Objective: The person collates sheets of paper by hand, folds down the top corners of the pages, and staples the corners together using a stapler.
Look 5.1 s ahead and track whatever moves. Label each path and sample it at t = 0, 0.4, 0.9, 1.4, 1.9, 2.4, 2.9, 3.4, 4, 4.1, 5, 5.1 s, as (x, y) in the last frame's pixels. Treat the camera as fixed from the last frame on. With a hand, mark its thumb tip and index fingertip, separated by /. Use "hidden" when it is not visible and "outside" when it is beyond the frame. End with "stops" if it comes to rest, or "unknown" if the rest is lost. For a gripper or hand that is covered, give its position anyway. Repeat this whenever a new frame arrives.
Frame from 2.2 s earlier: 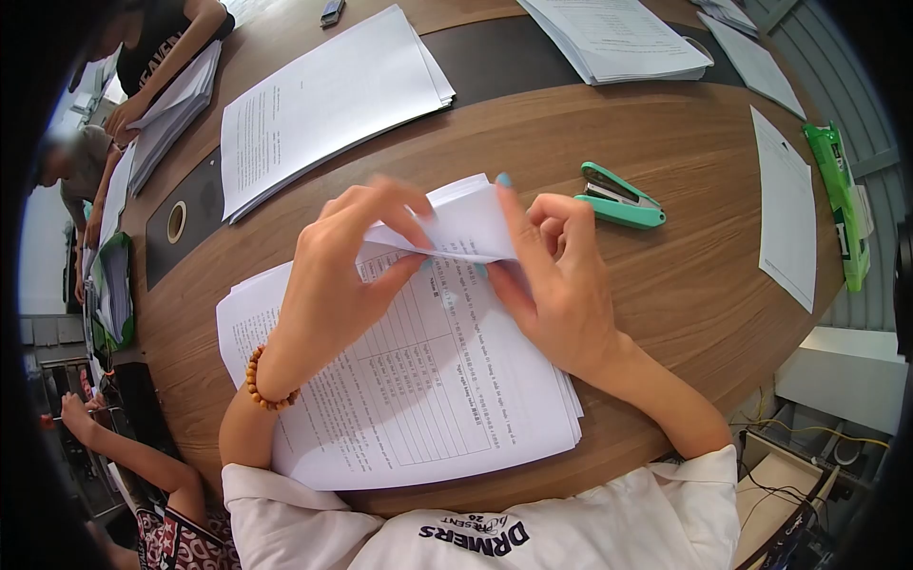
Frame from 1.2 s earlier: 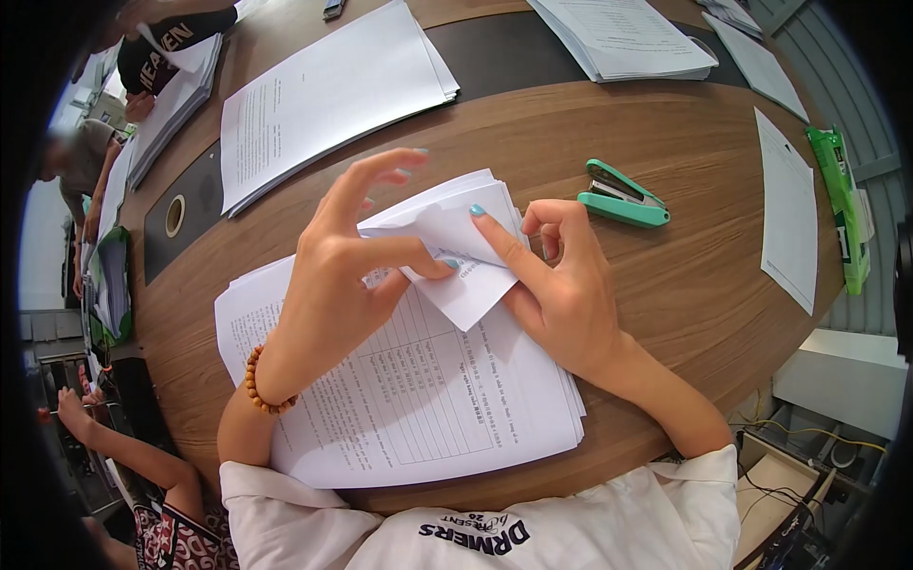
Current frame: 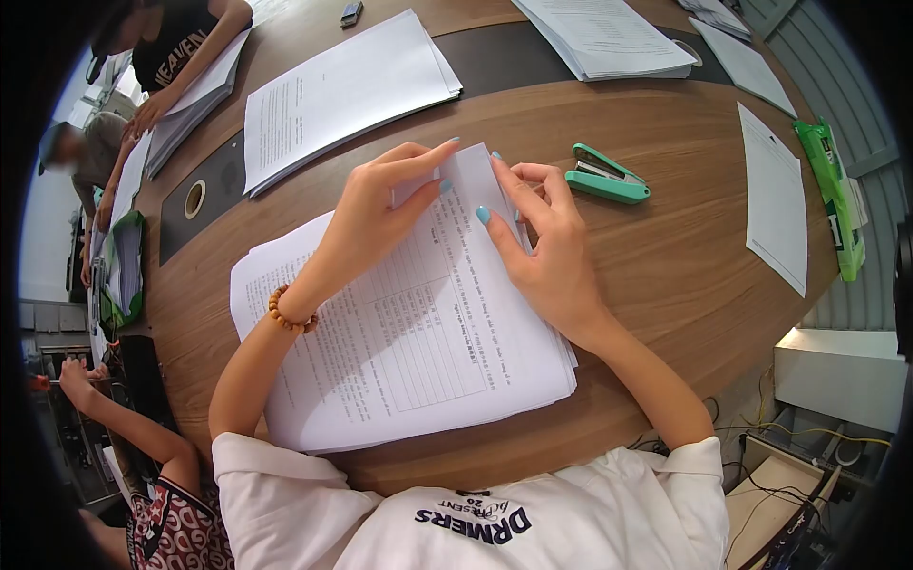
thin set of printed sheets: (411, 316) (410, 320) (409, 318) (417, 284) (329, 189) (310, 161) (321, 232) (391, 308) (399, 318) stops
left hand: (431, 192)/(458, 141) (433, 191)/(461, 144) (441, 183)/(468, 146) (237, 278)/(278, 213) (192, 275)/(183, 243) (199, 305)/(170, 269) (196, 312)/(193, 277) (425, 149)/(432, 127) (428, 182)/(438, 137) (427, 180)/(439, 136) (430, 176)/(449, 141) (430, 177)/(447, 140)
right hand: (492, 217)/(499, 160) (477, 230)/(496, 161) (492, 193)/(493, 150) (603, 133)/(602, 121) (523, 157)/(525, 134) (517, 189)/(518, 156) (483, 203)/(476, 174) (475, 267)/(475, 247) (486, 185)/(481, 148) (484, 182)/(479, 145) (480, 168)/(476, 134) (477, 167)/(471, 142)

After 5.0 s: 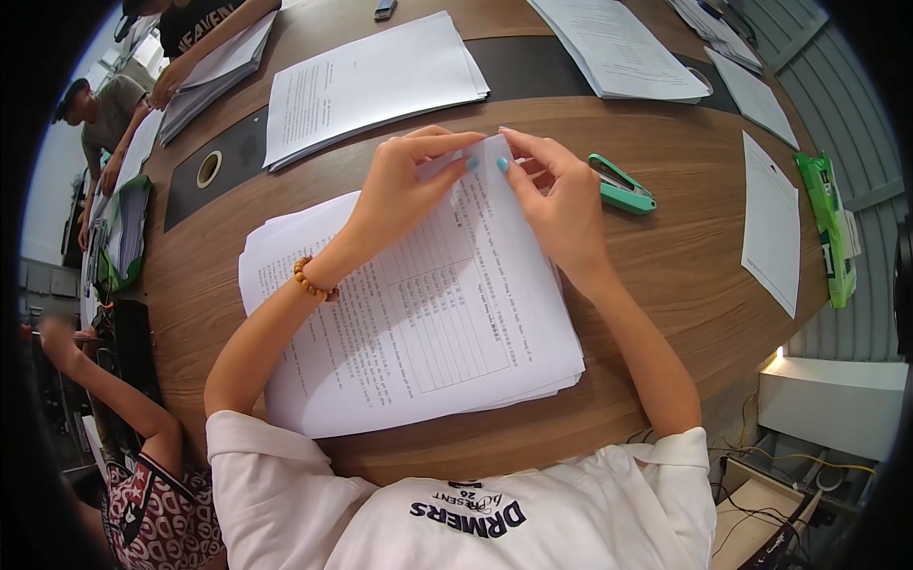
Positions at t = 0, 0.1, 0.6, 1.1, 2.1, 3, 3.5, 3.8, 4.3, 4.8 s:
green stapler: (623, 190) (623, 190) (608, 180) (525, 157) (519, 159) (590, 143) (608, 178) (617, 195) stops
thin set of printed sheets: (419, 299) (419, 298) (420, 304) (419, 310) (421, 309) (421, 305) (441, 209) (470, 71) (362, 70) (366, 81)
left hand: (461, 166)/(482, 136) (460, 167)/(480, 135) (461, 166)/(472, 156) (459, 169)/(474, 155) (470, 182)/(480, 160) (456, 181)/(463, 154) (342, 40)/(358, 35) (249, 24)/(282, 10) (229, 164)/(240, 147) (274, 163)/(264, 144)
right hand: (509, 164)/(508, 133) (505, 164)/(501, 141) (603, 202)/(616, 167) (547, 190)/(531, 143) (526, 186)/(532, 154) (578, 171)/(587, 139) (686, 201)/(581, 140) (536, 102)/(543, 64) (374, 66)/(326, 77) (377, 104)/(345, 101)

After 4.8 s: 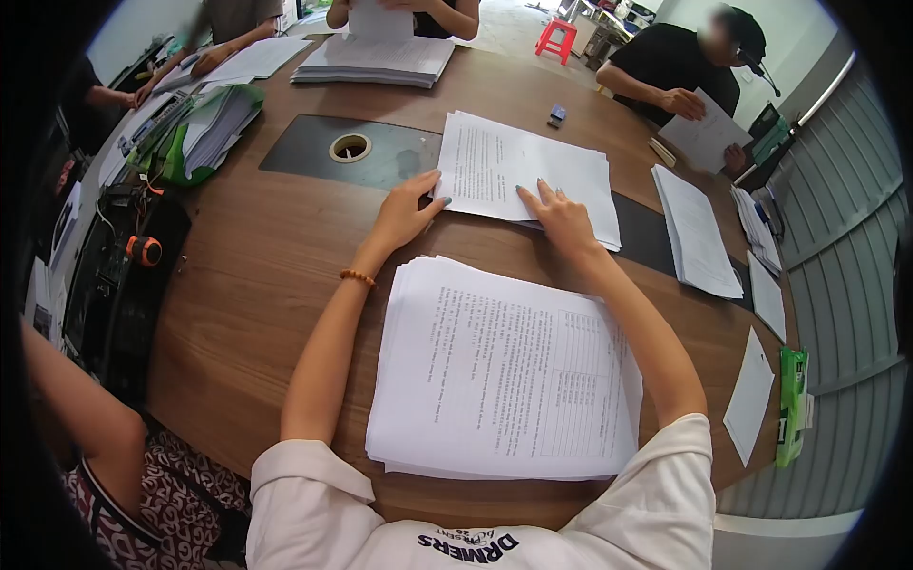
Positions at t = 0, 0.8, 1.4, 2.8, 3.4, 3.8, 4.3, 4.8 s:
left hand: (444, 200)/(436, 174) (423, 181)/(424, 164) (606, 341)/(622, 306) (607, 341)/(623, 306) (617, 345)/(623, 308) (635, 327)/(658, 280) outside (385, 500)/(388, 489)
right hand: (542, 208)/(519, 187) (673, 320)/(664, 304) (639, 342)/(640, 317) (634, 353)/(641, 323) (641, 350)/(647, 320) (699, 456)/(687, 457) (592, 490)/(607, 481) (547, 560)/(547, 554)

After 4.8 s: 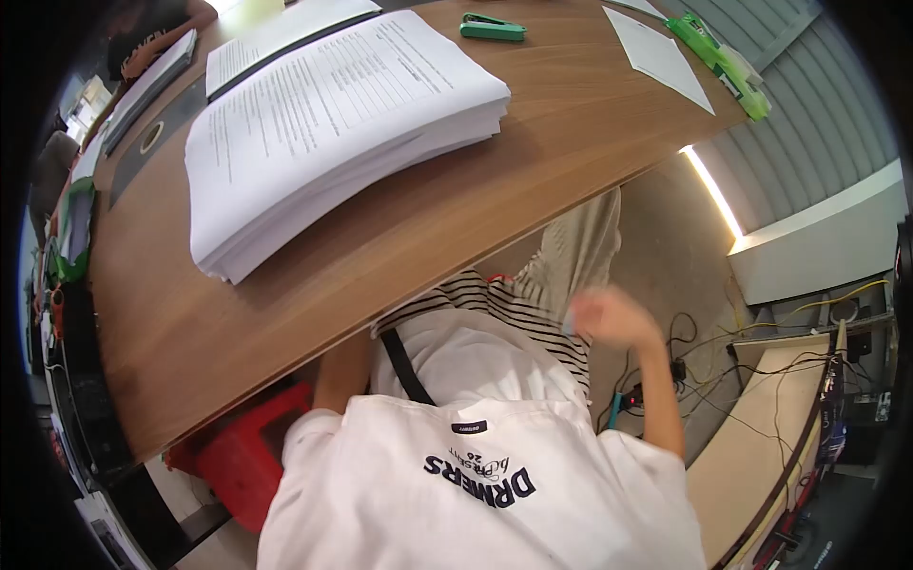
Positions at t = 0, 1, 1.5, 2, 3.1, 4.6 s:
thick stack of printed sheets: (335, 128) (335, 128) (335, 128) (348, 152) (351, 173) (334, 185)
left hand: (378, 393)/(376, 381) (341, 424)/(362, 408) (296, 64)/(299, 44) (319, 83)/(308, 85) (364, 76)/(366, 45) (384, 69)/(374, 52)
right hand: (576, 327)/(573, 321) outside (458, 48)/(486, 68) (449, 60)/(451, 71) (634, 105)/(611, 82) (622, 237)/(619, 241)

